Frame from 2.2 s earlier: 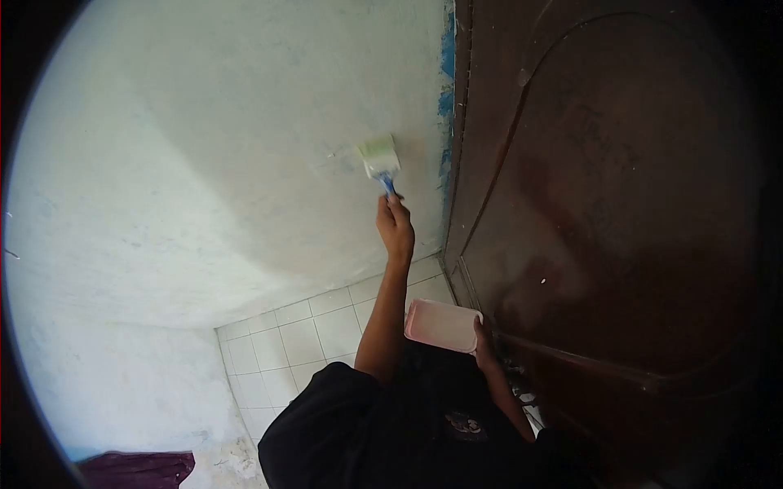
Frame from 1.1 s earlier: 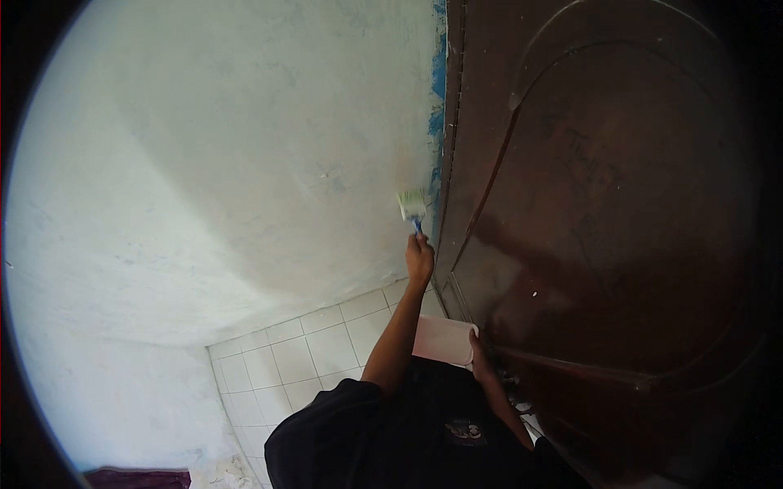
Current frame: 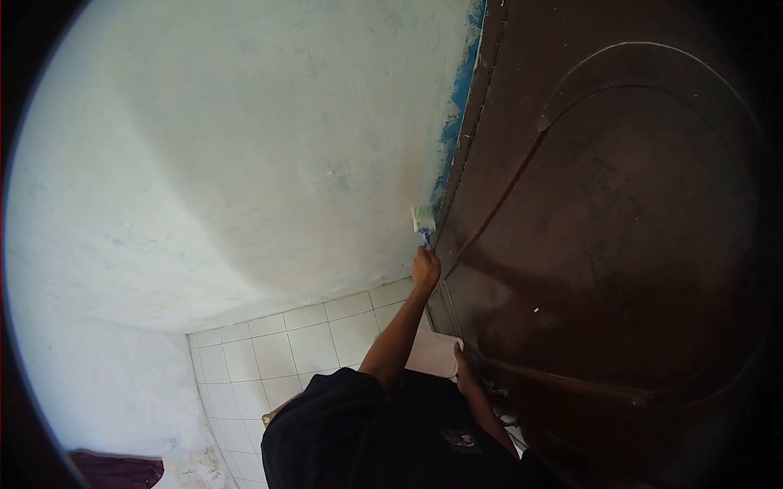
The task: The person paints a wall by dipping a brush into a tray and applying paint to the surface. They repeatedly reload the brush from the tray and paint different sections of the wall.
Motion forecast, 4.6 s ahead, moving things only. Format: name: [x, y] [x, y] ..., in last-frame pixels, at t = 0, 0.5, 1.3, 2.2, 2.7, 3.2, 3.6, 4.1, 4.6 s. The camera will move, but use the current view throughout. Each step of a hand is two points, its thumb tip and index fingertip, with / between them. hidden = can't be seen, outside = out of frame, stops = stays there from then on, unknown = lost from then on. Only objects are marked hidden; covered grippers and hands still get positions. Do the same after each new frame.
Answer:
paintbrush with blue handle: [425, 230] [399, 218] [393, 228] [389, 144] [390, 219] [393, 204] [396, 253] [393, 239] [403, 234]
left hand: [430, 245]/[428, 251] [404, 228]/[413, 238] [398, 233]/[407, 240] [402, 175]/[418, 181] [396, 231]/[406, 232] [400, 223]/[410, 232] [397, 257]/[407, 265] [398, 252]/[407, 259] [407, 249]/[417, 256]

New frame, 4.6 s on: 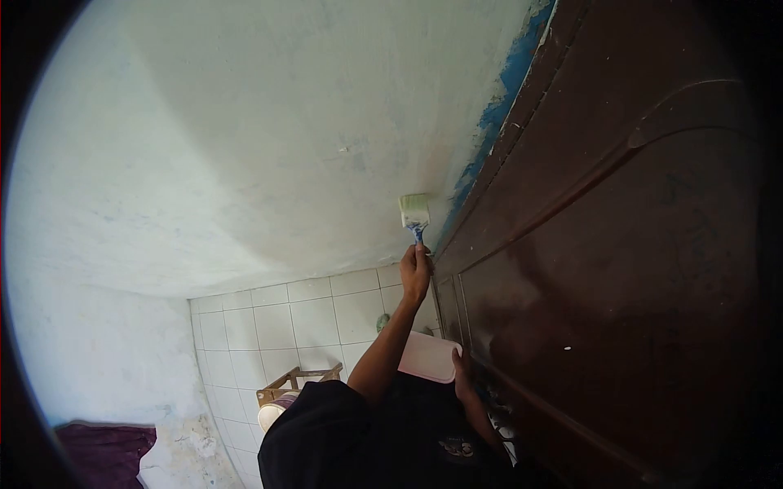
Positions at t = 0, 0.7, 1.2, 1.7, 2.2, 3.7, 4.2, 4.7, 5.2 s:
paintbrush with blue handle: [416, 226] [422, 226] [405, 293] [358, 328] [358, 327] [415, 245] [420, 230] [417, 237] [414, 256]
pink plastic paint tray: [427, 357] [427, 355] [422, 350] [389, 333] [370, 321] [411, 342] [417, 342] [411, 347] [409, 349]
left hand: [418, 244]/[428, 253] [419, 240]/[428, 249] [394, 304]/[395, 292] [345, 336]/[351, 328] [345, 326]/[348, 322] [424, 260]/[424, 260] [429, 252]/[432, 247] [426, 258]/[428, 254] [422, 261]/[424, 261]
right hand: [455, 350]/[452, 344] [457, 349]/[453, 342] [457, 345]/[453, 339] [424, 329]/[421, 319] [406, 318]/[403, 308] [437, 339]/[439, 333] [442, 338]/[444, 332] [437, 344]/[437, 339] [435, 346]/[437, 340]

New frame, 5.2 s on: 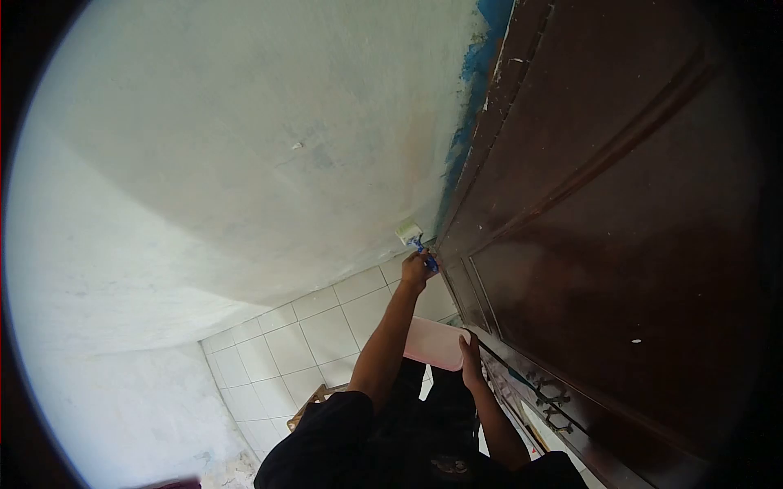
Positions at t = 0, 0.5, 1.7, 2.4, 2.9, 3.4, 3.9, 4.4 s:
paintbrush with blue handle: [416, 243] [416, 221] [433, 206] [430, 222] [437, 205] [418, 241] [437, 207] [407, 233]
pink plastic paint tray: [434, 345] [435, 346] [451, 347] [451, 347] [448, 347] [443, 344] [445, 347] [437, 350]
left hand: [427, 247]/[429, 247] [426, 239]/[426, 234] [446, 232]/[443, 222] [441, 236]/[439, 231] [446, 231]/[445, 225] [428, 252]/[430, 254] [442, 230]/[439, 224] [418, 246]/[420, 245]

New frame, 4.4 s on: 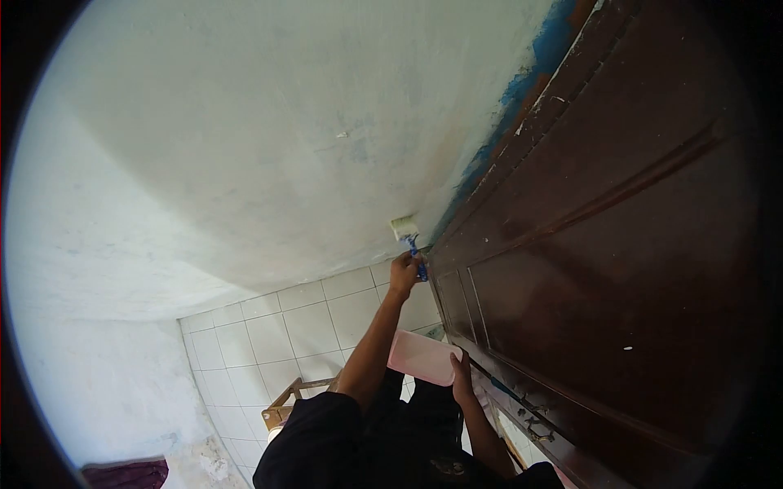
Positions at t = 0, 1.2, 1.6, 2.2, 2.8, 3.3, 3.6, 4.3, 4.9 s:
paintbrush with blue handle: [410, 240] [403, 291] [368, 328] [385, 330] [375, 316] [390, 280] [398, 244] [398, 253] [401, 252]
pink plastic paint tray: [425, 358] [412, 337] [397, 329] [387, 331] [412, 314] [431, 322] [420, 347] [416, 357] [413, 365]
left hand: [419, 254]/[421, 253] [380, 306]/[382, 293] [355, 336]/[354, 328] [372, 331]/[371, 327] [348, 330]/[354, 328] [397, 314]/[399, 305] [408, 268]/[408, 263] [407, 268]/[408, 264] [410, 261]/[411, 262]
right hand: [453, 354]/[453, 346] [443, 334]/[442, 325] [429, 325]/[428, 313] [425, 324]/[420, 312] [451, 316]/[449, 308] [460, 323]/[460, 316] [451, 343]/[453, 335] unknown

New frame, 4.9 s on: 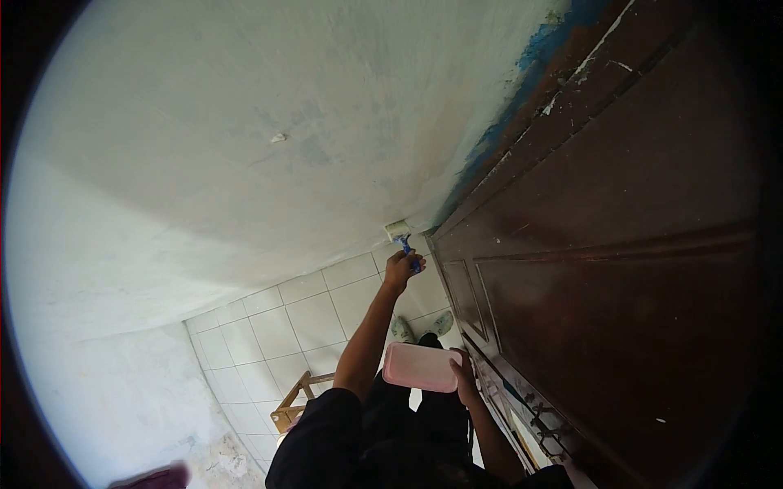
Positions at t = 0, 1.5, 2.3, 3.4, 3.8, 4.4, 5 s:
paintbrush with blue handle: [403, 240] [404, 243] [378, 232] [406, 245] [385, 237] [365, 225] [401, 246]
pink plastic paint tray: [422, 368] [421, 370] [420, 379] [444, 379] [439, 382] [441, 380] [446, 374]
left hand: [413, 250]/[415, 250] [410, 256]/[412, 261] [390, 255]/[405, 259] [409, 254]/[416, 259] [391, 249]/[403, 256] [378, 247]/[389, 249] [409, 253]/[412, 261]
right hand: [453, 360]/[451, 349] [449, 363]/[448, 351] [439, 371]/[442, 357] [470, 373]/[471, 361] [464, 374]/[464, 361] [470, 374]/[467, 361] [476, 369]/[471, 359]

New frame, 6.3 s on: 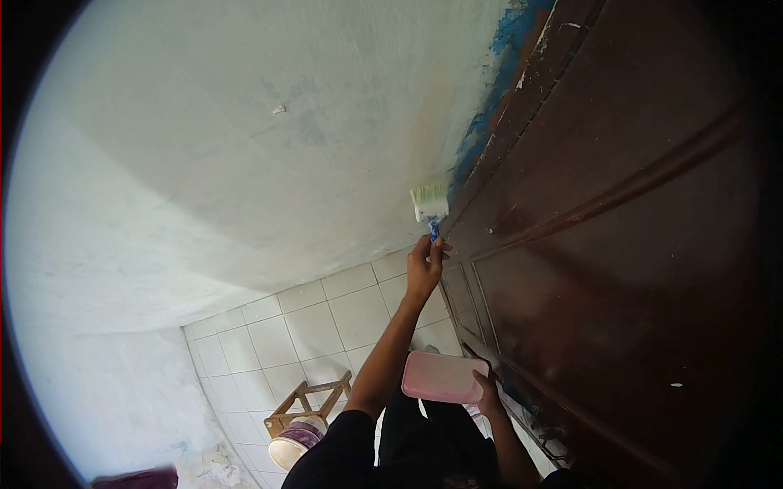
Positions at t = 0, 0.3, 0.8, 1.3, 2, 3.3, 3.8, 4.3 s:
paintbrush with blue handle: [433, 220] [415, 244] [390, 202] [413, 250] [425, 221] [406, 373] [430, 375] [401, 372]
pink plastic paint tray: [444, 378] [444, 379] [440, 380] [445, 381] [447, 383] [429, 360] [429, 362] [431, 353]
left hand: [441, 239]/[443, 243] [423, 253]/[428, 261] [403, 224]/[413, 230] [419, 257]/[423, 266] [433, 238]/[438, 242] [396, 386]/[388, 385] [417, 379]/[410, 380] [377, 380]/[366, 381]
right hand: [474, 373]/[473, 359] [473, 376]/[474, 359] [471, 373]/[469, 360] [473, 374]/[473, 360] [476, 375]/[474, 361] [466, 352]/[461, 338] [464, 355]/[459, 339] [470, 350]/[467, 336]

